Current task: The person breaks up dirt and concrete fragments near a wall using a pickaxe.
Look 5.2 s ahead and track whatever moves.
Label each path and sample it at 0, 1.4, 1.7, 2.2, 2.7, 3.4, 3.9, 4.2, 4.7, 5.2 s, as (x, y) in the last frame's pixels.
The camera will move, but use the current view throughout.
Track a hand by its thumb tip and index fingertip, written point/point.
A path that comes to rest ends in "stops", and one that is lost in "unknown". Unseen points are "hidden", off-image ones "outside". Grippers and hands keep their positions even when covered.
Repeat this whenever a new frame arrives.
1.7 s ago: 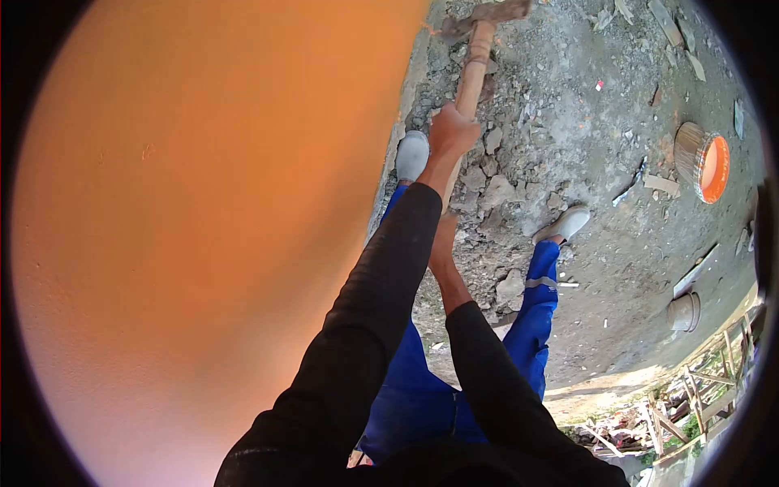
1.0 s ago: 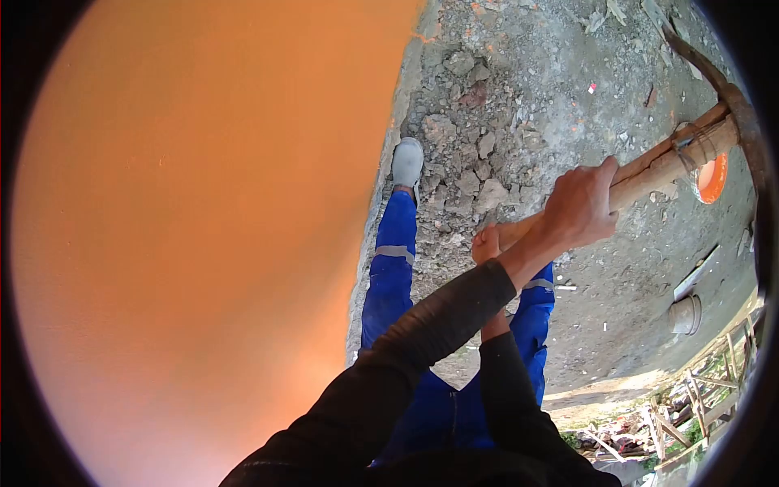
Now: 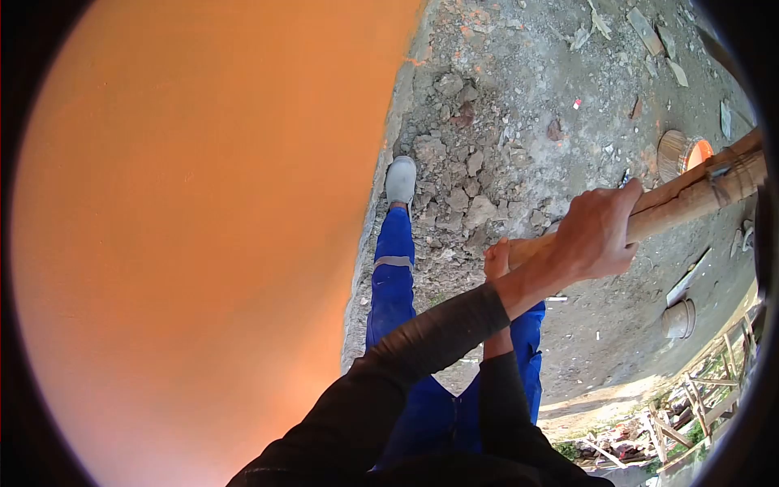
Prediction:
pickaxe with wooden handle: (676, 202) (535, 201) (511, 200) (518, 174) hidden (514, 45) (621, 116) hidden (486, 14) (574, 96)
left hand: (628, 235)/(626, 206) (543, 248)/(531, 243) (515, 260)/(503, 238) (472, 353)/(456, 301) unknown
right hand: (496, 238)/(498, 243) (537, 272)/(524, 278) (525, 195)/(502, 213) (495, 182)/(495, 185) unknown

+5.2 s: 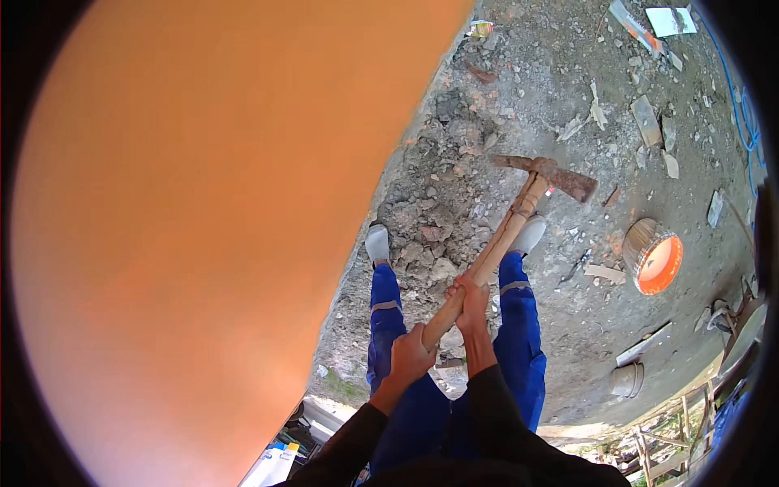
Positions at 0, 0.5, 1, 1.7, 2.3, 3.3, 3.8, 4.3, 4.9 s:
pickaxe with wooden handle: (506, 234) (739, 239) (421, 174) (624, 212) (467, 151) (439, 163) (585, 200) (468, 128) (649, 140)
left hand: (434, 343)/(427, 332) (632, 271)/(636, 242) (412, 260)/(404, 253) (499, 281)/(498, 255) (441, 242)/(433, 231) (414, 250)/(404, 237) (478, 272)/(473, 254) (442, 216)/(434, 204) (544, 186)/(539, 163)
right hand: (460, 277)/(465, 274) (711, 212)/(714, 210) (404, 207)/(406, 210) (544, 228)/(564, 214) (440, 181)/(442, 187) (413, 194)/(413, 198) (507, 221)/(513, 223) (441, 154)/(441, 161) (593, 126)/(592, 133)

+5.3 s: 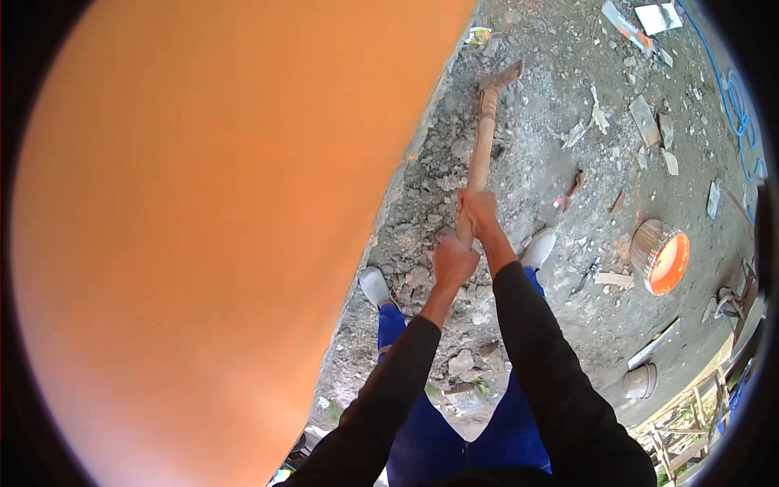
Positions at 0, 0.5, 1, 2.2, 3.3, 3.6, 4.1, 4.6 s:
pickaxe with wooden handle: (482, 152) (611, 214) (493, 177) (503, 233) (470, 298) (604, 196) (529, 191) (602, 272)
left hand: (472, 251)/(462, 246) (508, 325)/(503, 308) (478, 270)/(462, 258) (466, 341)/(458, 329) (433, 398)/(426, 390) (524, 313)/(519, 297) (503, 293)/(491, 281) (514, 322)/(511, 320)
right hand: (457, 191)/(458, 198) (532, 272)/(536, 270) (468, 210)/(468, 215) (467, 285)/(470, 286) (432, 350)/(439, 346) (543, 251)/(549, 250) (499, 230)/(500, 234) (596, 285)/(595, 289)

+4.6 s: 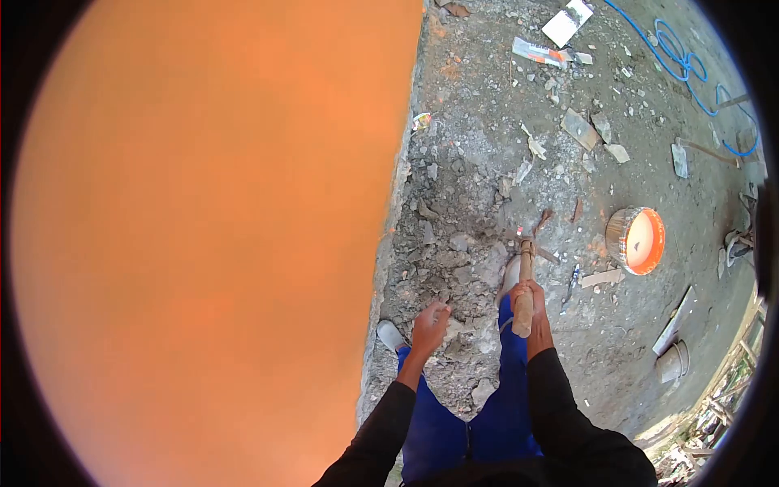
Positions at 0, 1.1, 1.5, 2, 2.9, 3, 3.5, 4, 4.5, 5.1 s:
pickaxe with wooden handle: (526, 268) hidden hidden hidden outside outside outside outside outside outside
left hand: (448, 311)/(449, 312) (417, 272)/(419, 271) (442, 182)/(442, 184) (494, 129)/(494, 135) outside outside outside outside outside outside
right hand: (524, 278)/(524, 282) (607, 391)/(606, 386) (644, 317)/(640, 317) (696, 187)/(692, 195) unknown

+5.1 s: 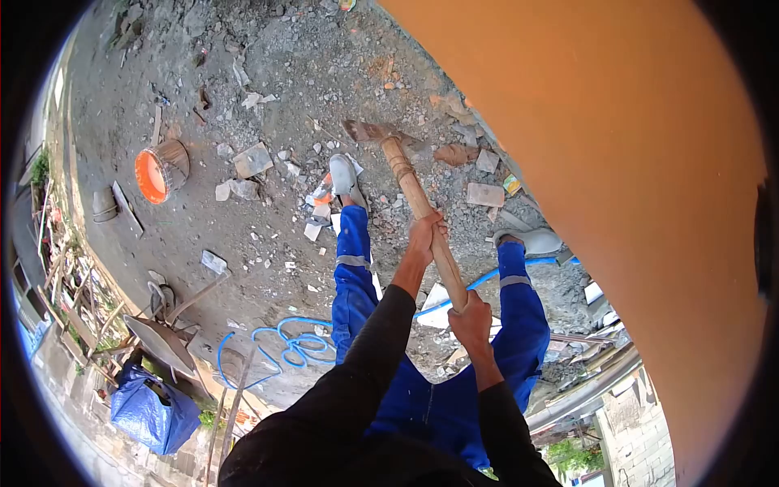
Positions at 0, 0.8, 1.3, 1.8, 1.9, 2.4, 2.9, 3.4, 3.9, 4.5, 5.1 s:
pickaxe with wooden handle: (416, 198) (431, 144) (392, 179) (377, 181) (377, 180) (379, 182) (381, 182) (379, 183) (379, 183) (372, 187) (330, 242)
left hand: (441, 211)/(438, 211) (472, 182)/(454, 175) (378, 427)/(453, 409) (272, 404)/(317, 401) (275, 403)/(320, 396) (293, 378)/(345, 365) (303, 380)/(352, 371) (291, 382)/(329, 374) (264, 384)/(291, 374) (332, 269)/(344, 256) (348, 244)/(346, 242)
right hand: (453, 310)/(465, 297) (474, 246)/(486, 231) (402, 256)/(424, 240) (388, 254)/(408, 236) (388, 254)/(408, 236) (390, 254)/(409, 235) (391, 256)/(408, 238) (389, 257)/(409, 238) (391, 258)/(410, 238) (379, 263)/(399, 246) (379, 354)/(393, 335)

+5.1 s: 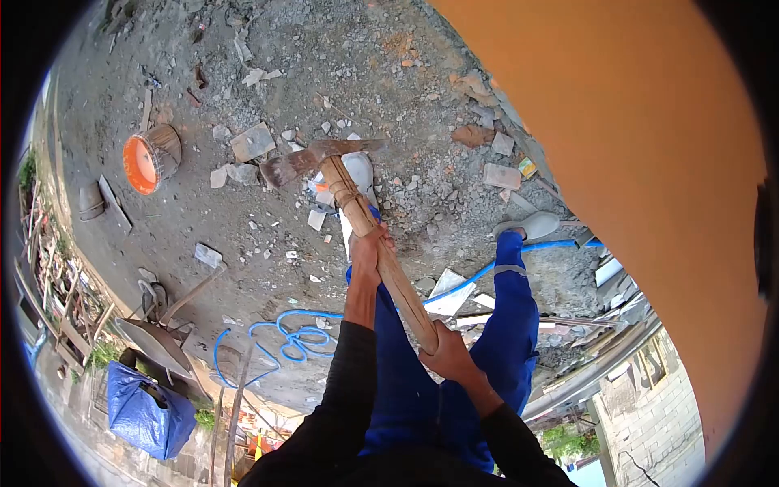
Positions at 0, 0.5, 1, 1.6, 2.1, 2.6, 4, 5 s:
pickaxe with wooden handle: (363, 222) (240, 30) (482, 164) (291, 122) (470, 111) (435, 202) (439, 197) (462, 196)
left hand: (384, 224)/(380, 222) (334, 21)/(294, 17) (497, 185)/(492, 185) (391, 142)/(355, 114) (505, 158)/(493, 154) (459, 215)/(455, 214) (470, 222)/(464, 221) (482, 213)/(478, 214)
right hand: (420, 345)/(433, 323) (377, 134)/(391, 108) (488, 254)/(497, 250) (444, 240)/(454, 226) (500, 210)/(505, 205) (468, 312)/(478, 305) (476, 310)/(486, 302) (482, 303)/(493, 294)

